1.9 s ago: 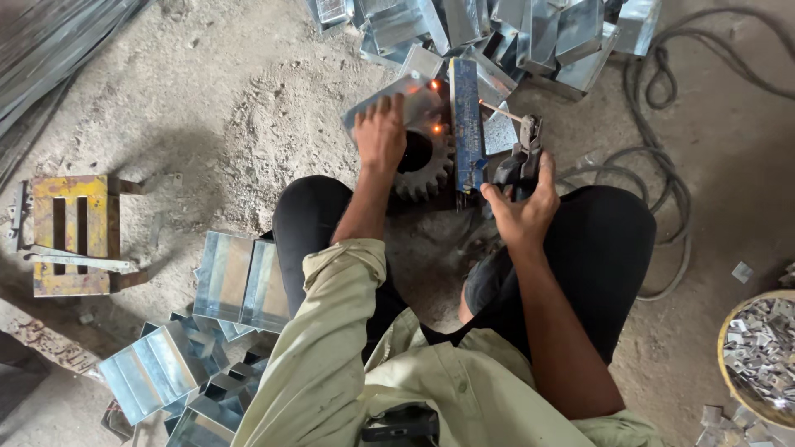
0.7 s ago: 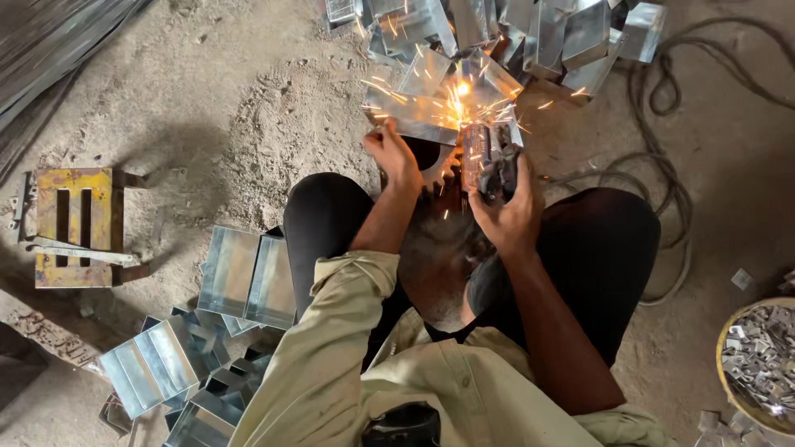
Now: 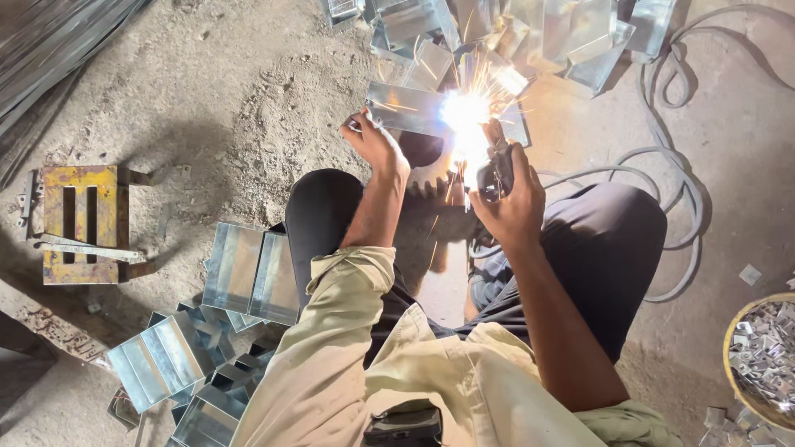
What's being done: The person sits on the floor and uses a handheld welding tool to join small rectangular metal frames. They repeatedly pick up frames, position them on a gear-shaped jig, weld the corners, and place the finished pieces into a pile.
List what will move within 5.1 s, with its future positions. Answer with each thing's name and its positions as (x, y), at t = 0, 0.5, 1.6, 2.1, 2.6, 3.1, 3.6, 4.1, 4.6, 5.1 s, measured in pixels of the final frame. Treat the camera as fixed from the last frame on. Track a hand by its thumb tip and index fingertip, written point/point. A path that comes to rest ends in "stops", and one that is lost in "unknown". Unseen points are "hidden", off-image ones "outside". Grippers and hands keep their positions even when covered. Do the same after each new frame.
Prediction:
welding electrode holder: (496, 165) (496, 164) (533, 144) (526, 146) (508, 152) (469, 206) (506, 175) (489, 171) stops
rectangular sheet metal frame: (276, 278) (276, 278) hidden (284, 255) (276, 248) (351, 190) (413, 129) stops
left hand: (362, 114)/(363, 116) (363, 114)/(363, 115) outside (305, 265)/(275, 240) (281, 274)/(274, 264) (361, 210)/(332, 173) (422, 147)/(425, 110) (416, 129)/(415, 96) (363, 90)/(357, 73) (363, 90)/(353, 75)
right hand: (473, 189)/(514, 141) (475, 188)/(510, 142) (498, 163)/(527, 134) (494, 162)/(527, 126) (481, 166)/(517, 135) (448, 212)/(485, 195) (475, 191)/(525, 160) (462, 191)/(506, 151) (466, 187)/(510, 148) (468, 185)/(509, 145)

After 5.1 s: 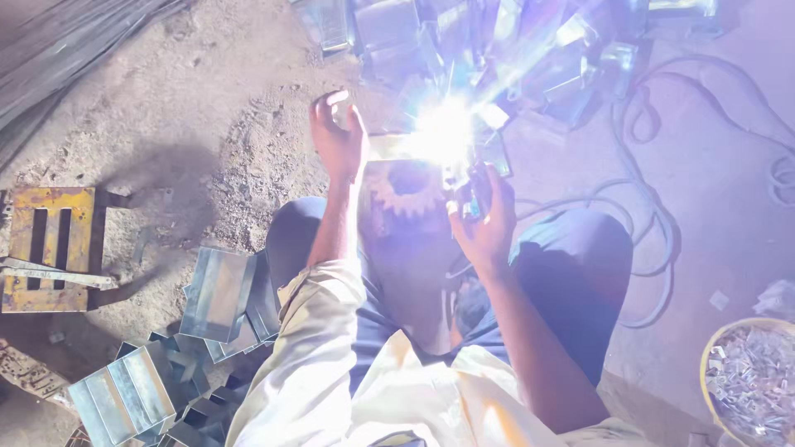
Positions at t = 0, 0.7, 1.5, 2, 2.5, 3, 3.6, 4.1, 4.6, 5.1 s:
welding electrode holder: (472, 191) (492, 186) (490, 186) (478, 184) (478, 187) (477, 188) (479, 189) (492, 184) (502, 180) (515, 181)
rectangular sheet metal frame: (404, 147) (404, 147) (399, 135) (398, 141) (399, 142) (399, 142) (399, 142) (401, 141) (399, 134) (381, 140)
left hand: (350, 110)/(340, 96) (340, 109)/(330, 94) (398, 135)/(395, 134) (392, 142)/(390, 148) (366, 151)/(369, 155) (365, 152)/(369, 159) (366, 151)/(362, 156) (385, 138)/(385, 136) (407, 141)/(394, 124) (391, 164)/(403, 151)
right hand: (451, 204)/(491, 165) (462, 199)/(510, 166) (458, 208)/(505, 169) (452, 207)/(492, 165) (456, 207)/(495, 166) (454, 207)/(492, 164) (460, 201)/(495, 168) (462, 201)/(510, 164) (469, 201)/(521, 165) (481, 200)/(534, 167)

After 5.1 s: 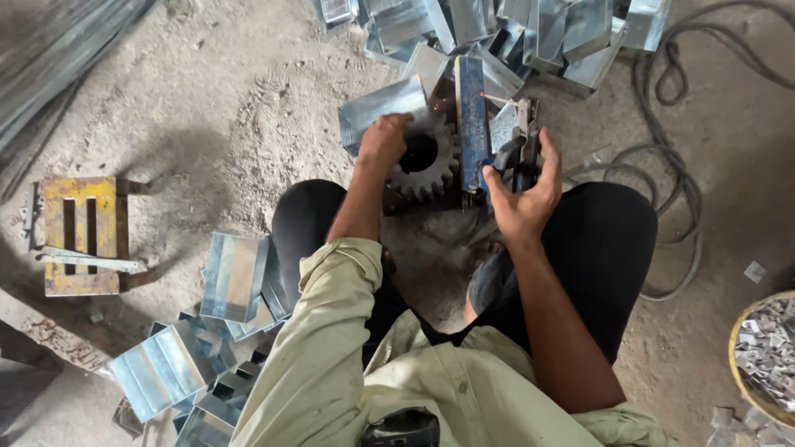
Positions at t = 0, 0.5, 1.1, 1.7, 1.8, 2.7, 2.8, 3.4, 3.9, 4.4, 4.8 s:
welding electrode holder: (523, 149) (513, 155) (490, 156) (488, 154) (488, 154) (511, 148) (510, 150) (486, 160) (483, 160) (481, 161) (512, 153)
rectangular sheet metal frame: (384, 113) (411, 132) (414, 126) (414, 126) (414, 126) (418, 122) (412, 120) (405, 113) stops
left hand: (397, 137)/(409, 123) (430, 110)/(427, 102) (375, 85)/(377, 74) (343, 92)/(347, 83) (344, 92)/(347, 84) (426, 138)/(415, 99) (421, 133)/(406, 104) (406, 106)/(394, 103) (376, 117)/(378, 119) (361, 130)/(365, 133) (368, 122)/(376, 131)
right hand: (487, 171)/(544, 133) (479, 173)/(533, 135) (466, 174)/(508, 131) (467, 174)/(508, 133) (466, 174)/(507, 133) (477, 169)/(533, 132) (478, 170)/(534, 133) (462, 183)/(503, 136) (463, 183)/(499, 137) (459, 182)/(497, 136) (480, 168)/(534, 134)

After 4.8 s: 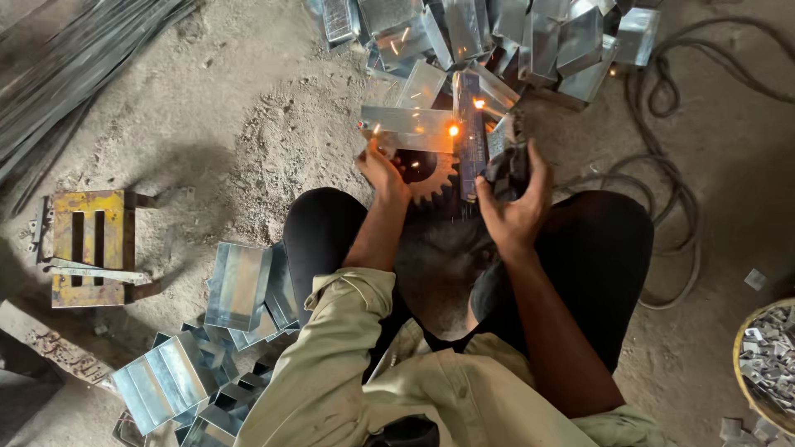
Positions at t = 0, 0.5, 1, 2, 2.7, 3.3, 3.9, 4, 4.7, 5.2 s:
welding electrode holder: (511, 163) (524, 165) (523, 167) (500, 157) (488, 158) (489, 154) (505, 155) (506, 157) (484, 170) (478, 174)
rectangular sheet metal frame: (407, 129) outside outside outside hidden hidden hidden hidden hidden hidden
rectangular sheet metal frame: (237, 286) (237, 286) (214, 294) (388, 118) (418, 133) (418, 133) (418, 133) (423, 134) (406, 130) (406, 128)
left hand: (371, 135)/(379, 143) outside (266, 241)/(246, 228) (367, 101)/(372, 107) (359, 89)/(365, 97) (341, 86)/(347, 85) (386, 112)/(378, 90) (424, 144)/(409, 105) (405, 128)/(395, 125) (338, 132)/(329, 142)
right hand: (480, 178)/(531, 144) (491, 181)/(543, 145) (483, 188)/(535, 150) (467, 177)/(519, 141) (460, 178)/(502, 136) (466, 176)/(503, 135) (474, 174)/(524, 138) (474, 175)/(524, 140) (460, 193)/(498, 149) (463, 197)/(491, 152)

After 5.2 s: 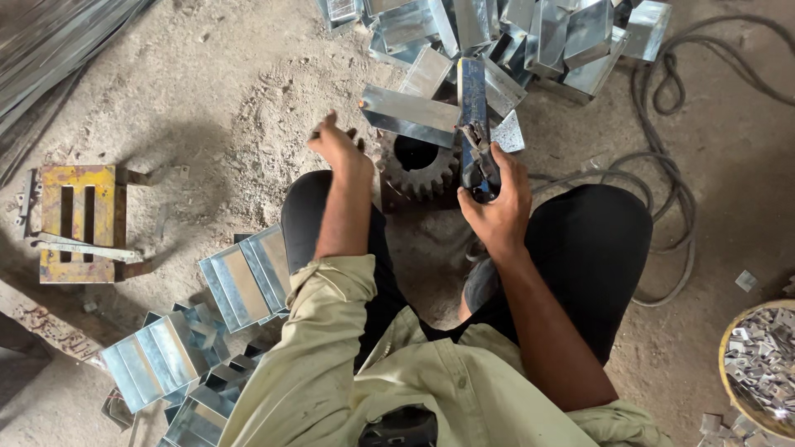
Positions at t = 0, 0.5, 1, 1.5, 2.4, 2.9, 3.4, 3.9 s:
welding electrode holder: (479, 166) (483, 163) (479, 165) (482, 165) (511, 155) (516, 151) (499, 159) (491, 162)
rectangular sheet metal frame: (410, 115) (410, 115) (410, 115) (410, 115) (409, 119) (413, 117) (418, 142) (420, 142)
left hand: (336, 116)/(326, 126) (313, 119)/(307, 124) (313, 120)/(309, 122) (318, 117)/(308, 123) (395, 107)/(400, 110) (410, 135)/(421, 124) (420, 129)/(426, 114) (406, 110)/(408, 91)
right hand: (463, 189)/(494, 144) (463, 185)/(501, 141) (461, 187)/(495, 141) (465, 185)/(497, 141) (479, 178)/(529, 139) (483, 173)/(534, 136) (474, 181)/(516, 140) (469, 186)/(506, 143)

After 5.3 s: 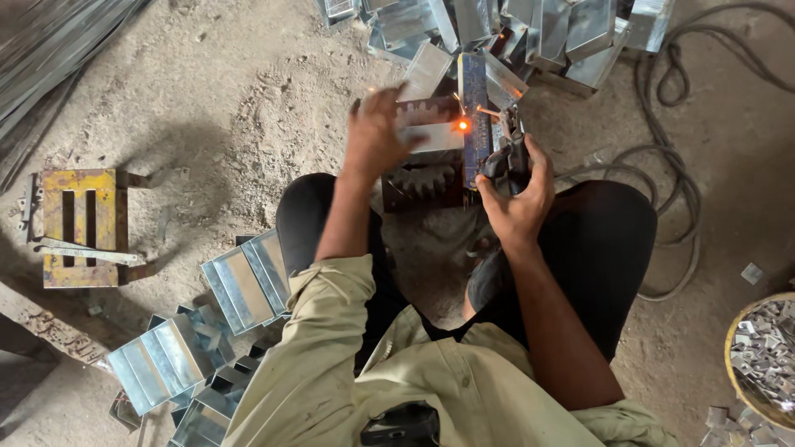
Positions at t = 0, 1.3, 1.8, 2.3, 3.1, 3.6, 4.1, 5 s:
welding electrode holder: (511, 153) (485, 158) (479, 151) (482, 153) (515, 139) (516, 140) (497, 122) (512, 160)
rectangular sheet metal frame: (420, 138) (405, 109) (408, 111) (408, 111) (411, 110) (397, 111) hidden hidden
rectangular sheet metal frame: (270, 269) (270, 269) (270, 269) (270, 269) (270, 269) (270, 269) (269, 262) (269, 252)
left hand: (423, 137)/(401, 86) (400, 117)/(392, 121) (328, 127)/(354, 124) (329, 130)/(352, 121) (398, 109)/(400, 114) (385, 84)/(388, 87) unknown
right hand: (481, 178)/(529, 139) (464, 173)/(498, 132) (459, 174)/(495, 129) (463, 173)/(497, 131) (482, 160)/(535, 123) (484, 159)/(536, 123) (469, 152)/(516, 115) (484, 179)/(528, 145)

